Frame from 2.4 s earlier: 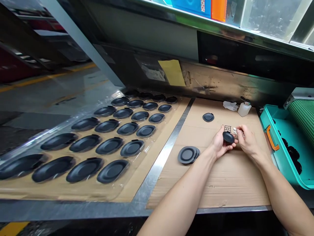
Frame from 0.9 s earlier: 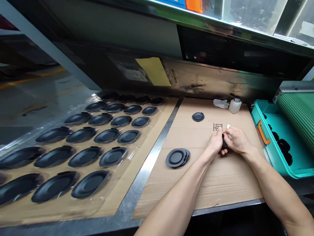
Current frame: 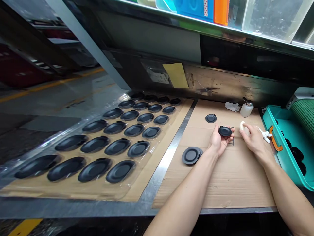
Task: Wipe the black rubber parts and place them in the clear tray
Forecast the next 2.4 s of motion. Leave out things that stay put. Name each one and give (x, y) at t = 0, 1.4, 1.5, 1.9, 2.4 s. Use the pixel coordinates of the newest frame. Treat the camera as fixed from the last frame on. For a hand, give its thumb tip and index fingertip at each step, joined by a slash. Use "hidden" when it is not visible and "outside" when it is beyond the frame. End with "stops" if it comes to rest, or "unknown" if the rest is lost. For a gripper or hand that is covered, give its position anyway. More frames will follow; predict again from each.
black rubber disc: (225, 131) (238, 135) (238, 135) (228, 136) (235, 143)
left hand: (217, 124)/(230, 126) (244, 139)/(236, 120) (244, 138)/(238, 123) (234, 138)/(228, 130) (240, 148)/(238, 133)

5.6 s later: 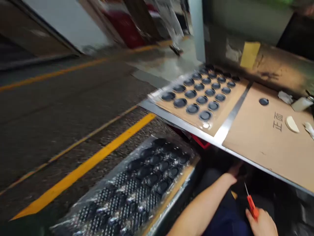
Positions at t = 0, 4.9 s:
left hand: (241, 160)/(243, 161) (160, 197)/(142, 192)
right hand: (248, 207)/(249, 209) (238, 175)/(238, 175)

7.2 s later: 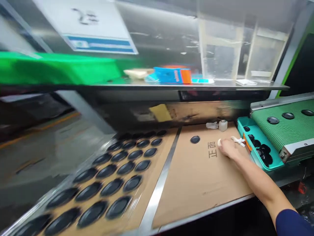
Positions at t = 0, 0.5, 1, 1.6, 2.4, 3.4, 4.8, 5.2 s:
cream half-round sponge: (220, 142) hidden hidden (211, 141) (221, 144) (217, 149) (220, 140) (224, 141)
black rubber disc: (273, 120) (273, 120) (230, 133) (208, 147) (211, 149) (211, 148) (211, 148) (209, 146)

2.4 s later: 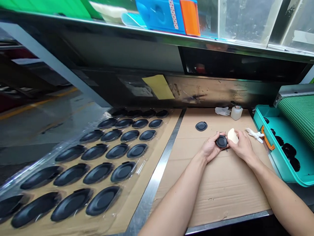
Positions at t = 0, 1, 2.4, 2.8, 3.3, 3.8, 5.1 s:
cream half-round sponge: (233, 136) (229, 143) (232, 131) (236, 133) (235, 134) stops
black rubber disc: (221, 142) (222, 140) (221, 140) (219, 138) (216, 134) (221, 138) (221, 137)
left hand: (219, 132)/(226, 133) (219, 131)/(227, 133) (216, 132)/(224, 133) (213, 133)/(221, 129) (209, 129)/(222, 129) (214, 127)/(226, 131) (216, 130)/(223, 129)
right hand: (230, 139)/(234, 130) (226, 143)/(223, 140) (231, 133)/(233, 128) (236, 132)/(237, 128) (235, 133)/(237, 129) (235, 133)/(236, 130) (236, 133)/(236, 132)

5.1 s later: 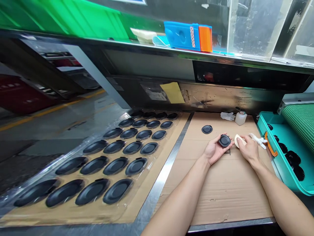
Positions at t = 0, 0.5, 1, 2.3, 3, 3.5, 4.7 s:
white wiping cloth: (259, 140) (259, 140) hidden (245, 110) (245, 109) (233, 131) (232, 141)
black rubber disc: (224, 141) (220, 139) (223, 140) (228, 143) (227, 142) (226, 143) (231, 153)
left hand: (220, 134)/(226, 133) (212, 131)/(226, 137) (216, 131)/(229, 137) (222, 130)/(233, 137) (220, 129)/(232, 136) (219, 130)/(231, 138) (232, 136)/(233, 152)
right hand: (239, 138)/(239, 137) (237, 141)/(237, 139) (250, 136)/(250, 135) (248, 108)/(246, 108) (248, 107)/(245, 108) (232, 132)/(233, 132) (233, 145)/(234, 149)

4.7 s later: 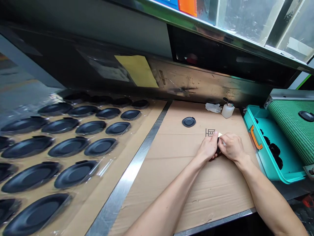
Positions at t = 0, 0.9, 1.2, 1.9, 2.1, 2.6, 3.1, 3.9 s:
black rubber disc: (218, 148) (218, 149) (218, 149) (208, 137) (209, 137) (216, 143) (216, 145) (213, 135)
left hand: (219, 129)/(220, 146) (218, 130)/(221, 146) (219, 130)/(221, 146) (202, 131)/(216, 134) (203, 130)/(217, 135) (213, 129)/(221, 145) (213, 131)/(221, 148) (211, 127)/(217, 131)
right hand: (220, 139)/(221, 143) (221, 139)/(221, 142) (221, 139)/(222, 143) (229, 133)/(228, 134) (226, 132)/(224, 133) (220, 138)/(218, 139) (220, 138)/(218, 141) (234, 132)/(232, 132)

